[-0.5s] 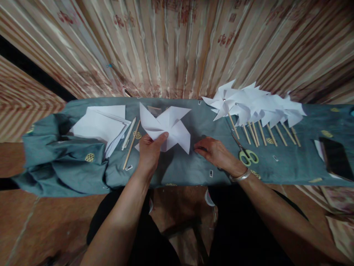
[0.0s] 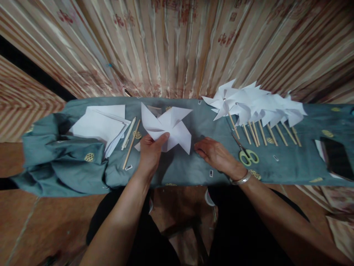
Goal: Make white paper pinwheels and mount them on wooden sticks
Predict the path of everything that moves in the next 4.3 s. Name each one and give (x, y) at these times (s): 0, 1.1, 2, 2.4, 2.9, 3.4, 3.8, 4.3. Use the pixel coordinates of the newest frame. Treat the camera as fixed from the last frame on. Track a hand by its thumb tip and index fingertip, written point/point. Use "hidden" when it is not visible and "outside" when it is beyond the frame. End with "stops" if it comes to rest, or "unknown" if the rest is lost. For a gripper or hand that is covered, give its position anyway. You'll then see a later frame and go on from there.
white paper pinwheel: (169, 132) (181, 128) (192, 128) (193, 128) (197, 131) stops
small metal thumbtack: hidden (214, 126) (224, 120) (203, 136) stops
left hand: (170, 133)/(167, 130) (184, 129)/(177, 127) (195, 128)/(190, 124) (195, 130)/(192, 125) (201, 134)/(196, 128) stops
right hand: (197, 150)/(195, 154) (214, 127)/(213, 129) (224, 122)/(224, 124) (205, 136)/(205, 137) (202, 137)/(201, 139) stops

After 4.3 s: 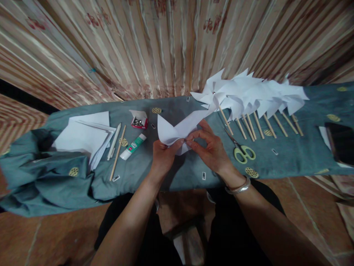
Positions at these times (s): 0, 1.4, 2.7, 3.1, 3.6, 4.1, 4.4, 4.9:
right hand: (187, 141)/(187, 143) (187, 142)/(187, 143) (187, 142)/(187, 143) (187, 142)/(187, 143) (187, 142)/(187, 143) (188, 141)/(188, 143) (188, 142)/(187, 141) (187, 141)/(194, 130)

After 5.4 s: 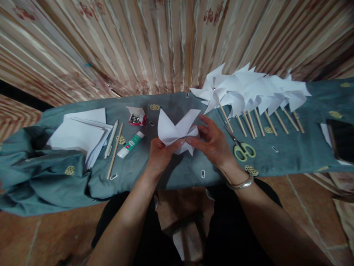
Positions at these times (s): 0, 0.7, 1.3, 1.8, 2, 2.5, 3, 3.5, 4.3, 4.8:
right hand: (186, 139)/(196, 115) (186, 140)/(191, 120) (185, 141)/(187, 133) (185, 141)/(185, 137) (184, 141)/(184, 137) (185, 141)/(183, 138) (184, 141)/(183, 138) stops

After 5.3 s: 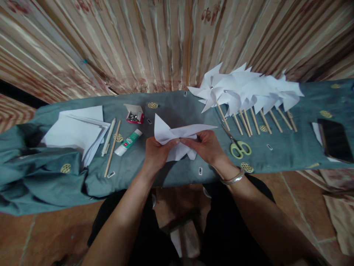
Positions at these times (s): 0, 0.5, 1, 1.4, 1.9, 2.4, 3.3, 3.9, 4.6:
white paper pinwheel: (179, 139) (180, 139) (180, 137) (180, 138) (181, 136) (181, 138) (178, 145) (173, 147) (179, 139)
small metal thumbtack: (179, 140) (180, 140) (180, 137) (180, 138) (181, 136) (181, 138) (178, 147) (173, 149) (179, 140)
left hand: (181, 141)/(177, 138) (181, 141)/(177, 138) (181, 139)/(178, 134) (181, 140)/(178, 134) (183, 139)/(179, 134) (183, 141)/(179, 136) (180, 148)/(177, 142) (174, 150)/(172, 144) (115, 138)/(116, 135)
right hand: (180, 140)/(178, 138) (178, 139)/(178, 139) (180, 138)/(180, 135) (180, 140)/(180, 137) (182, 138)/(182, 136) (181, 139)/(181, 137) (178, 149)/(177, 145) (172, 151)/(171, 145) (180, 141)/(180, 137)

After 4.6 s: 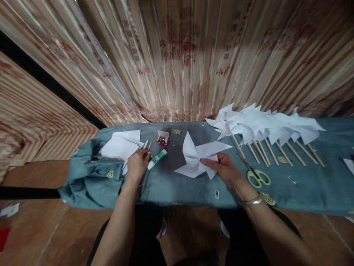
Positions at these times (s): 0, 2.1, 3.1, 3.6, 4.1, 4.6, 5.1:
white paper pinwheel: (200, 160) (201, 182) (203, 182) (203, 181) (202, 180) (202, 180) (200, 182)
wooden stick: (144, 163) (193, 193) (194, 191) stops
left hand: (148, 154)/(148, 151) (194, 185)/(194, 185) (198, 187)/(194, 186) (196, 187)/(195, 184) (198, 184)/(196, 190) (197, 182)/(197, 189) (200, 186)/(196, 190)
right hand: (201, 161)/(200, 158) (213, 181)/(207, 176) (213, 184)/(210, 176) (215, 187)/(209, 176) (216, 185)/(210, 176) (214, 185)/(209, 176) (212, 186)/(209, 178)

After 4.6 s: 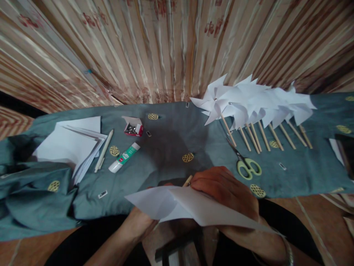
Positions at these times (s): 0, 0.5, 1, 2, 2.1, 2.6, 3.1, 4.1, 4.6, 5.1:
white paper pinwheel: (180, 202) (178, 200) (178, 201) (186, 190) (188, 185) (179, 169) (175, 180) (183, 187) stops
small metal thumbtack: hidden hidden hidden (189, 189) (189, 184) (179, 169) (176, 177) hidden hidden hidden
wooden stick: (173, 202) (173, 203) (173, 203) hidden hidden (167, 220) (180, 246) (195, 244) (193, 242) (199, 243)
left hand: (175, 197)/(176, 200) (179, 202)/(175, 204) (179, 198)/(177, 204) (176, 196)/(180, 202) (177, 196)/(180, 200) (178, 199)/(176, 197) (185, 217)/(181, 203) (190, 210)/(189, 208) (192, 211)/(192, 213) (203, 228)/(202, 226)
right hand: (199, 210)/(191, 193) (195, 205)/(191, 194) (192, 204)/(191, 194) (193, 189)/(188, 186) (190, 185)/(187, 181) (180, 173)/(181, 168) (176, 182)/(180, 177) (184, 189)/(188, 173) (183, 191)/(186, 170) (182, 190)/(185, 170)

